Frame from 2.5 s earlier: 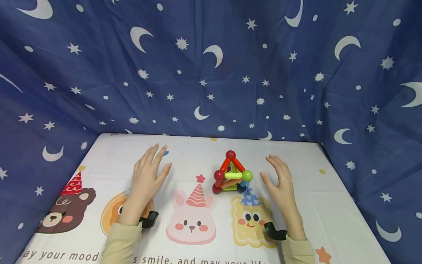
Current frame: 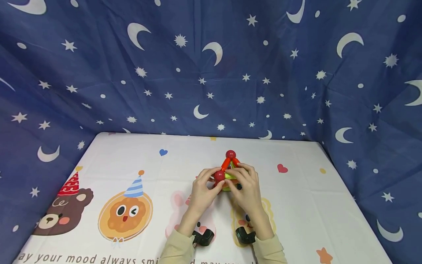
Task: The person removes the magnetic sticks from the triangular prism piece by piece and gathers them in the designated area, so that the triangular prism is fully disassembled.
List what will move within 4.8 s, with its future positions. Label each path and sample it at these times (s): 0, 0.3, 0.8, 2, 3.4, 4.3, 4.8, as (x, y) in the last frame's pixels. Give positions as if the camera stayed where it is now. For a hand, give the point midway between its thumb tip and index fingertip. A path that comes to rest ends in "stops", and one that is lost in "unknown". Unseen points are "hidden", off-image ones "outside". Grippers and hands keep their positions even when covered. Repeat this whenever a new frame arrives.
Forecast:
red magnetic ball: (220, 175) (220, 176) (219, 175) (216, 175) (193, 156) (196, 147) (196, 147)
left hand: (222, 175) (222, 175) (222, 175) (219, 175) (193, 154) (196, 145) (195, 145)
right hand: (225, 176) (225, 176) (225, 176) (225, 175) (234, 175) (241, 176) (242, 176)

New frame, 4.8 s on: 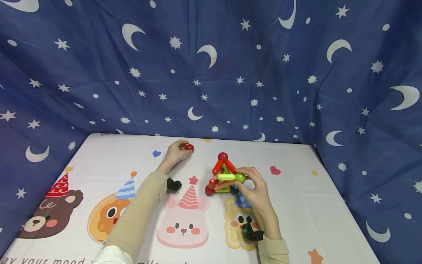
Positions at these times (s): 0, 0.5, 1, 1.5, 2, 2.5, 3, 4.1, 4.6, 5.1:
short lime-yellow magnetic stick: (227, 177) (227, 177) (227, 177) (227, 177) (228, 177) (230, 179) (230, 180) (202, 165) (189, 158) (188, 159)
left hand: (189, 147) (184, 146) (191, 152) (216, 171) (229, 179) (232, 178) (233, 179) (207, 166) (192, 159) (189, 159)

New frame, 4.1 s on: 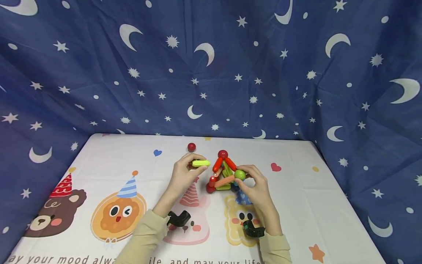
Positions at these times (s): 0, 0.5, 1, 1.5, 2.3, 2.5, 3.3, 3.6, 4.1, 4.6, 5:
short lime-yellow magnetic stick: (201, 163) (189, 156) stops
left hand: (206, 164) (192, 158) (189, 157) (189, 157) (192, 150) (195, 150) (214, 159) (218, 160) stops
right hand: (235, 174) (236, 175) (236, 175) (236, 175) (236, 175) (236, 174) (230, 154) (224, 151) (220, 154) stops

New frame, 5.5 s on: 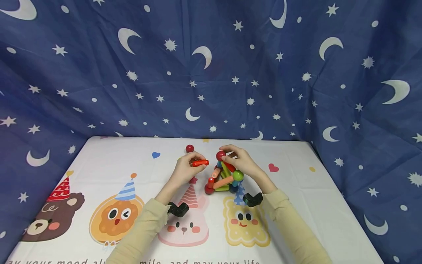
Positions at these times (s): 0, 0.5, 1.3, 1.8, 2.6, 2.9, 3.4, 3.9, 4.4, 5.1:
short red magnetic stick: (200, 163) (190, 164) (185, 165) stops
left hand: (205, 163) (194, 165) (188, 166) (181, 165) (179, 163) (182, 166) (195, 172) (206, 178) (213, 183) (211, 181)
right hand: (220, 154) (227, 157) (236, 170) stops

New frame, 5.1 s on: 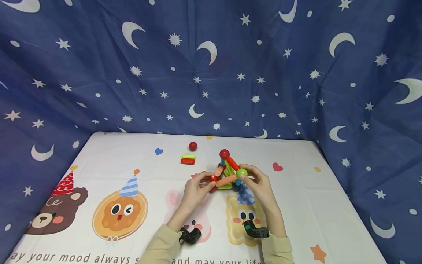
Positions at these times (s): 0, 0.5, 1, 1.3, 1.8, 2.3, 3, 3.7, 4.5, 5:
short red magnetic stick: (213, 180) (211, 179) (210, 177) (209, 177) (208, 177) (206, 177) (202, 175) (192, 166) (188, 168) (186, 166)
left hand: (215, 180) (213, 179) (210, 178) (209, 177) (208, 176) (206, 175) (203, 174) (193, 165) (186, 167) (182, 166)

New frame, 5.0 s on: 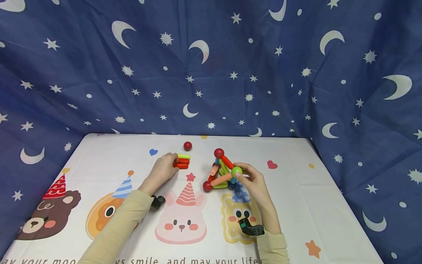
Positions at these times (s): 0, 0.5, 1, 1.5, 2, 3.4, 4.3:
long peach magnetic stick: (214, 170) (214, 170) (214, 170) (214, 170) (214, 170) (206, 165) (177, 152)
left hand: (177, 166) (175, 163) (188, 164) (207, 168) (217, 168) (212, 165) (181, 152)

